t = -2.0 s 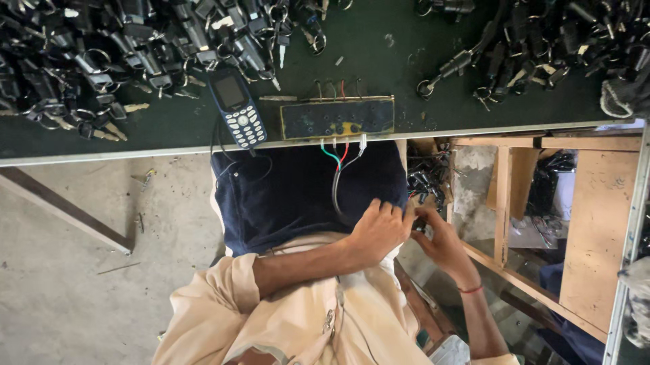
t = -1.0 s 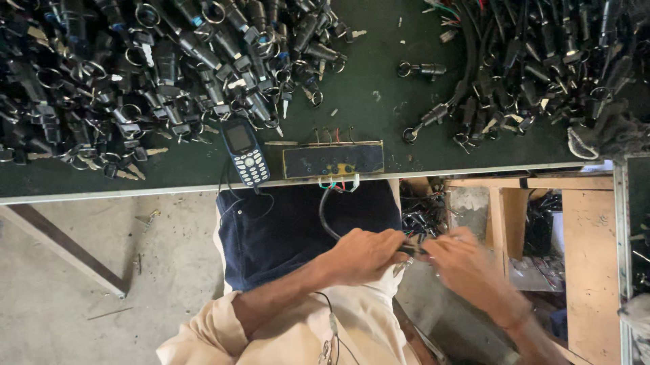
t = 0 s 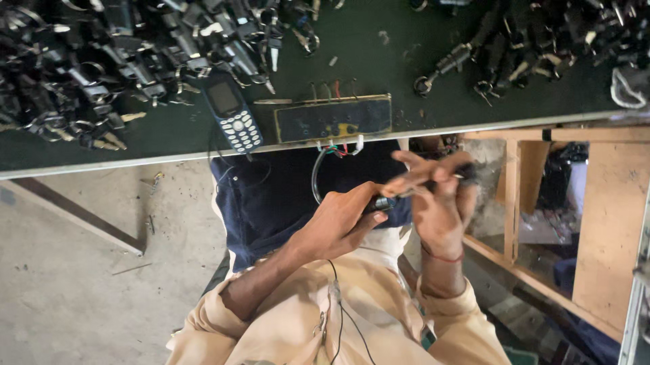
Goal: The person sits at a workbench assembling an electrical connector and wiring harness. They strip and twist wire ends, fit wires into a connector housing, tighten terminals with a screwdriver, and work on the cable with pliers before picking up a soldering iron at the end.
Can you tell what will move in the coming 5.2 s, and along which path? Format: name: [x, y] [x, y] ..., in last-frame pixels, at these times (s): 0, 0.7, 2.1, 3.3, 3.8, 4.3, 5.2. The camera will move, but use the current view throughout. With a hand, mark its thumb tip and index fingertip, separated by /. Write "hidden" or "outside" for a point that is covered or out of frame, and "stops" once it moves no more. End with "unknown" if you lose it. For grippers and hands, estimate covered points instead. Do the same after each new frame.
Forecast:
black ignition switch with keys and cable: [378, 204] [370, 201] [427, 313] hidden hidden hidden hidden
left hand: [386, 216]/[384, 193] [374, 213]/[374, 192] [425, 324]/[449, 303] [333, 218]/[342, 213] [290, 201]/[297, 194] [301, 212]/[310, 201] [320, 203]/[333, 187]
right hand: [447, 179]/[430, 173] [422, 183]/[413, 181] [561, 218]/[518, 184] unknown

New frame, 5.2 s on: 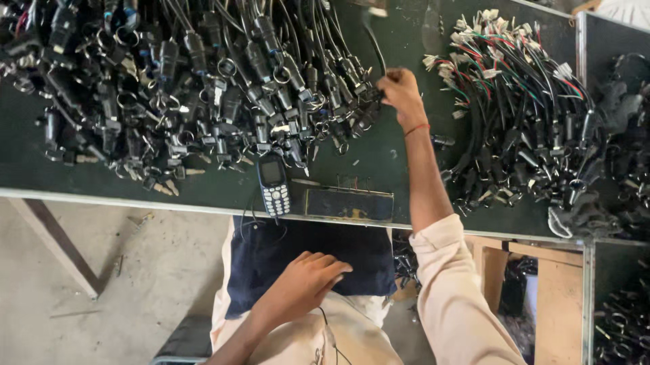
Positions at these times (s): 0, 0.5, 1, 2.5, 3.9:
black ignition switch with keys and cable: [441, 188] [441, 188] [441, 188] [379, 268] [344, 280]
left hand: [334, 283]/[347, 271] [369, 305]/[374, 290] [324, 332]/[338, 323] [407, 294]/[415, 309] [359, 294]/[360, 278]

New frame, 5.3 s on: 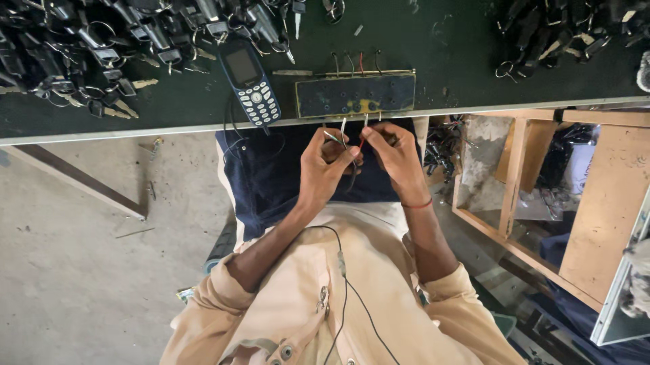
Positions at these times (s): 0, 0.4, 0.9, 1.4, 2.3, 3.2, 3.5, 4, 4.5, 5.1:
left hand: [356, 149]/[345, 142] [354, 149]/[347, 144] [349, 146]/[345, 146] [348, 145]/[344, 148] [353, 138]/[350, 144] [359, 142]/[356, 149] [360, 141]/[356, 149] [345, 127]/[351, 139] [344, 125]/[345, 142] [346, 127]/[344, 146]
right hand: [367, 133]/[363, 140] [362, 133]/[360, 140] [364, 133]/[360, 142] [368, 126]/[363, 134] [372, 125]/[367, 132] [370, 128]/[367, 133] [369, 129]/[366, 134] [380, 136]/[372, 138] [378, 121]/[373, 138] [378, 116]/[370, 133]

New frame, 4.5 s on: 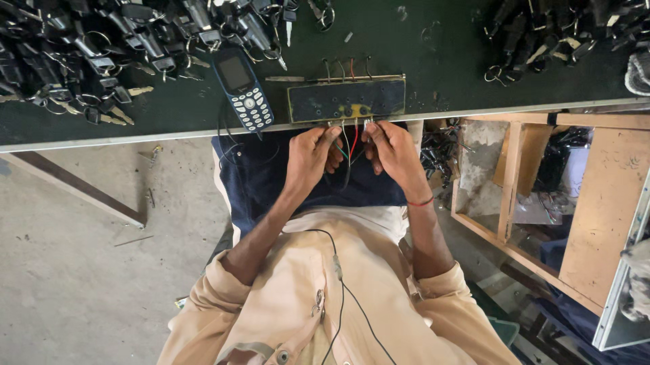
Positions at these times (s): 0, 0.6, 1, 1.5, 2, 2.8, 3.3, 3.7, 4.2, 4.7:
black ignition switch with keys and cable: [347, 174] [348, 176] [344, 177] [371, 174] [387, 191] [406, 199] [413, 201] [406, 195] [429, 210] [426, 207]
left hand: [337, 129]/[338, 146] [338, 131]/[337, 150] [335, 124]/[336, 144] [334, 116]/[341, 133] [383, 201]/[402, 178] [420, 220]/[415, 193] [428, 222]/[417, 200] [412, 210]/[406, 187] [436, 229]/[431, 198] [431, 224]/[418, 202]
right hand: [370, 125]/[366, 141] [370, 120]/[363, 137] [371, 127]/[359, 141] [378, 177]/[388, 156] [413, 202]/[407, 183] [454, 213]/[444, 193] [455, 216]/[450, 200] [433, 203]/[432, 196] [468, 222]/[460, 205] [474, 214]/[464, 204]

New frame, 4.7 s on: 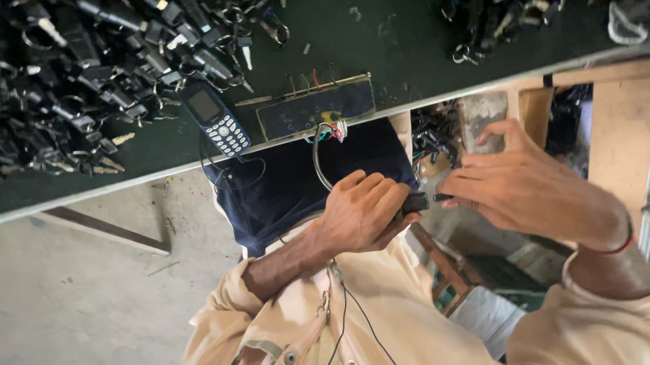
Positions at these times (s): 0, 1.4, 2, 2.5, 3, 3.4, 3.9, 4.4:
black ignition switch with keys and cable: [408, 203] [386, 223] [384, 195] [380, 221] [389, 242] [383, 249] [385, 230] [377, 265]
left hand: [417, 218]/[400, 198] [400, 231]/[389, 208] [382, 208]/[393, 183] [382, 228]/[380, 220] [387, 250]/[387, 239] [382, 255]/[381, 244] [390, 239]/[384, 227] [370, 274]/[366, 260]
right hand: [457, 202]/[445, 193] [427, 233]/[434, 228] [397, 203]/[409, 200] [406, 231]/[417, 220] [438, 247]/[431, 239] [430, 258]/[420, 245] [428, 238]/[407, 212] [403, 278]/[409, 258]

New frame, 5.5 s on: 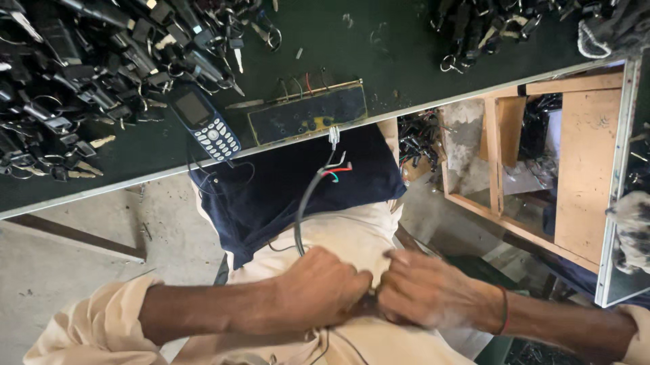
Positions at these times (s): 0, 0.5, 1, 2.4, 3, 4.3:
black ignition switch with keys and cable: [361, 299] [353, 229] [350, 228] [358, 224] [365, 249] [345, 296]
left hand: [359, 305]/[349, 287] [366, 239]/[364, 219] [369, 237]/[362, 218] [355, 231]/[366, 209] [361, 259]/[363, 246] [343, 309]/[344, 287]
right hand: [386, 306]/[389, 289] [384, 244]/[383, 214] [391, 237]/[388, 205] [377, 225]/[387, 234] [398, 258]/[396, 241] [382, 314]/[375, 303]

